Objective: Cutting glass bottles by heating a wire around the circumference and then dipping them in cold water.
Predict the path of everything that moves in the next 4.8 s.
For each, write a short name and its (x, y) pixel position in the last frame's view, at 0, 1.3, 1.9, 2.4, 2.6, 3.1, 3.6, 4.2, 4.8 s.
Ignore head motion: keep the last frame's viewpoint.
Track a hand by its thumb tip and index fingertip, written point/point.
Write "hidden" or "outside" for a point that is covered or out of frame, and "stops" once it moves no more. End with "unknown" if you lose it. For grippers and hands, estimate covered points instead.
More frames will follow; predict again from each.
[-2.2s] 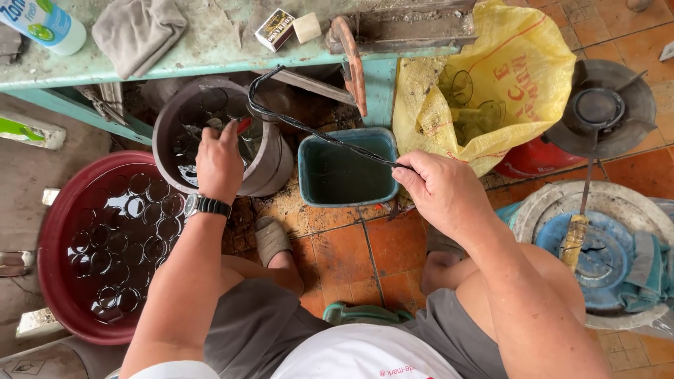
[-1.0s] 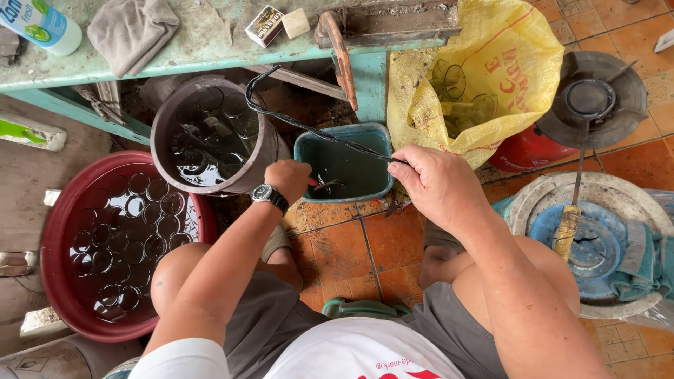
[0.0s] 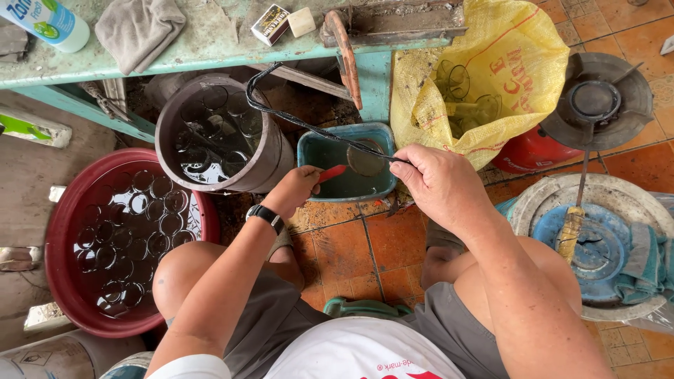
small red-handled strainer: (347, 166) (318, 160) (348, 158) (368, 158) (375, 158) (352, 178) (314, 172) (339, 163) (366, 164)
left hand: (315, 175)/(323, 175) (310, 170)/(314, 171) (344, 171)/(342, 170) (359, 172)/(358, 170) (363, 173)/(365, 170) (328, 192)/(334, 187) (301, 186)/(301, 182) (328, 169)/(331, 171) (344, 178)/(351, 172)
right hand: (397, 161)/(397, 162) (403, 161)/(401, 164) (411, 164)/(407, 169) (410, 164)/(408, 168) (410, 163)/(407, 168) (404, 164)/(402, 167) stops

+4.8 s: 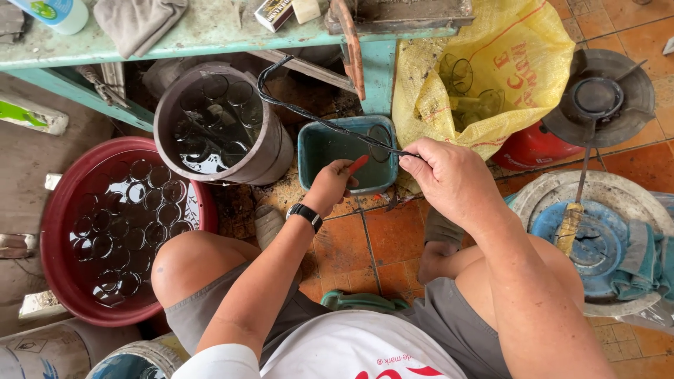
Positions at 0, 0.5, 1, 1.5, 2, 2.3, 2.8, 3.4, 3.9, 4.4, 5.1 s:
twisted black wire hook: (324, 122) (321, 121) (316, 124) (309, 125) (275, 82) outside (216, 6) stops
small red-handled strainer: (368, 157) (324, 154) (258, 104) (257, 98) (251, 110) (243, 102) (235, 105) (317, 176) (354, 212) (342, 238) (338, 246)
left hand: (345, 171)/(352, 165) (295, 163)/(306, 160) (242, 125)/(252, 108) (233, 125)/(237, 101) (239, 124)/(240, 109) (236, 120)/(237, 116) (215, 113)/(218, 114) (287, 209)/(303, 201) (321, 241)/(325, 230) (304, 235)/(288, 210) (294, 232)/(291, 225)
right hand: (408, 157)/(406, 157) (402, 156)/(403, 162) (395, 152)/(397, 158) (383, 156)/(385, 159) (335, 157)/(332, 158) (232, 70)/(220, 43) (175, 57)/(169, 36) (313, 216)/(318, 196) (357, 233)/(351, 235) (363, 251)/(356, 255) (362, 257)/(358, 244)

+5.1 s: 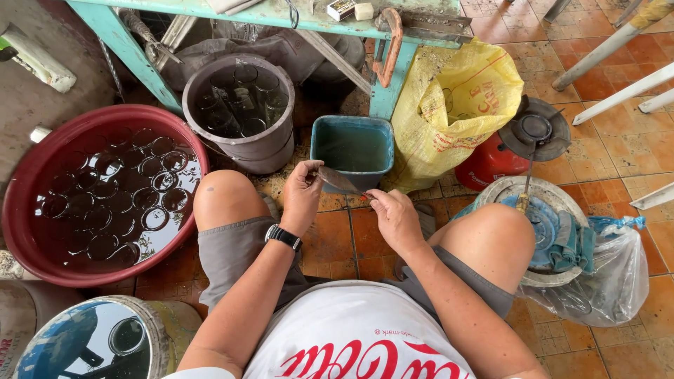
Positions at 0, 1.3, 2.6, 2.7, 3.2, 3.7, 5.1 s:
small red-handled strainer: (356, 189) (352, 191) (363, 190) (363, 191) (364, 190) (359, 185) outside
left hand: (323, 171)/(322, 164) (325, 172)/(317, 164) (334, 181)/(333, 171) (335, 183)/(334, 173) (338, 186)/(337, 176) (327, 167)/(326, 156) (154, 47)/(160, 47)
right hand: (373, 202)/(370, 193) (369, 205)/(361, 202) (375, 202)/(372, 207) (374, 202)/(372, 206) (374, 201)/(371, 205) (371, 200)/(366, 210) (368, 185)/(361, 180)

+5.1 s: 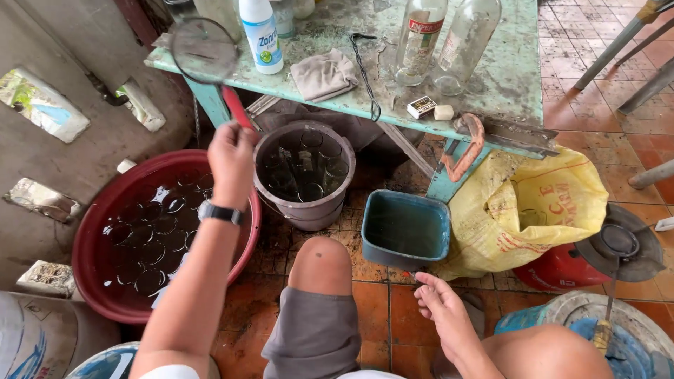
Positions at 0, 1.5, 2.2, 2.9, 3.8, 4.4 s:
small red-handled strainer: (222, 86) hidden hidden (240, 61) stops
clear glass bottle with pale worn label: hidden (470, 50) (470, 50) (473, 30) (591, 123) (558, 132)
left hand: (246, 132)/(251, 132) (294, 151)/(292, 176) (415, 161)/(422, 166) (380, 133)/(407, 145) (390, 146)/(408, 153) (400, 140)/(400, 136)
right hand: (425, 286)/(416, 276) (432, 285)/(447, 316) (513, 231)/(506, 227) outside outside/(669, 126) (622, 127)/(602, 139)

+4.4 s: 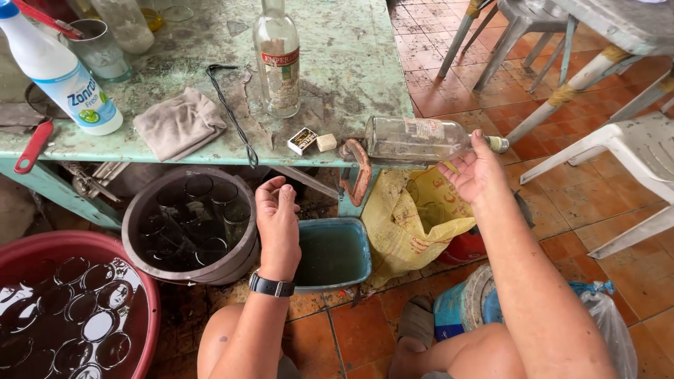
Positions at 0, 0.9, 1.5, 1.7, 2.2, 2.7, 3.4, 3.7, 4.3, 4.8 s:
gray cloth: (179, 123) (250, 194) (301, 245) (365, 270) (371, 294) (238, 194) hidden hidden (185, 132) (185, 132)
hooked metal rod with wooden handle: (507, 293) (507, 293) (507, 293) (507, 293) (507, 293) (507, 293) (507, 293) (507, 293) (507, 293) (566, 235)
right hand: (477, 128)/(466, 139) (370, 282)/(363, 279) (398, 268)/(361, 260) (390, 262)/(367, 279) (407, 293)/(384, 315) (395, 304)/(379, 291) (531, 281)/(520, 286) (522, 319)/(526, 318) (503, 312)/(511, 318) (551, 281)/(544, 283)

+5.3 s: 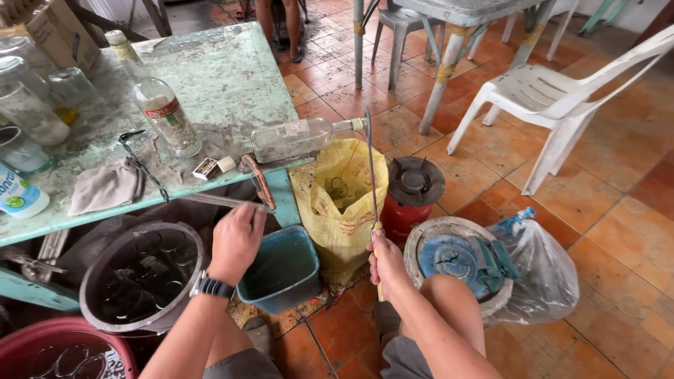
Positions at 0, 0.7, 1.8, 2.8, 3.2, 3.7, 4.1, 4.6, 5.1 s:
hooked metal rod with wooden handle: (376, 211) (339, 215) stops
left hand: (263, 210)/(256, 223) (292, 158)/(287, 119) (293, 161)/(284, 129) (297, 156)/(288, 127) (293, 159)/(287, 122) (295, 158)/(288, 123) (295, 157)/(289, 127) (295, 158)/(287, 123) (288, 155)/(287, 123)
right hand: (379, 233)/(370, 249) (346, 239)/(342, 260) stops

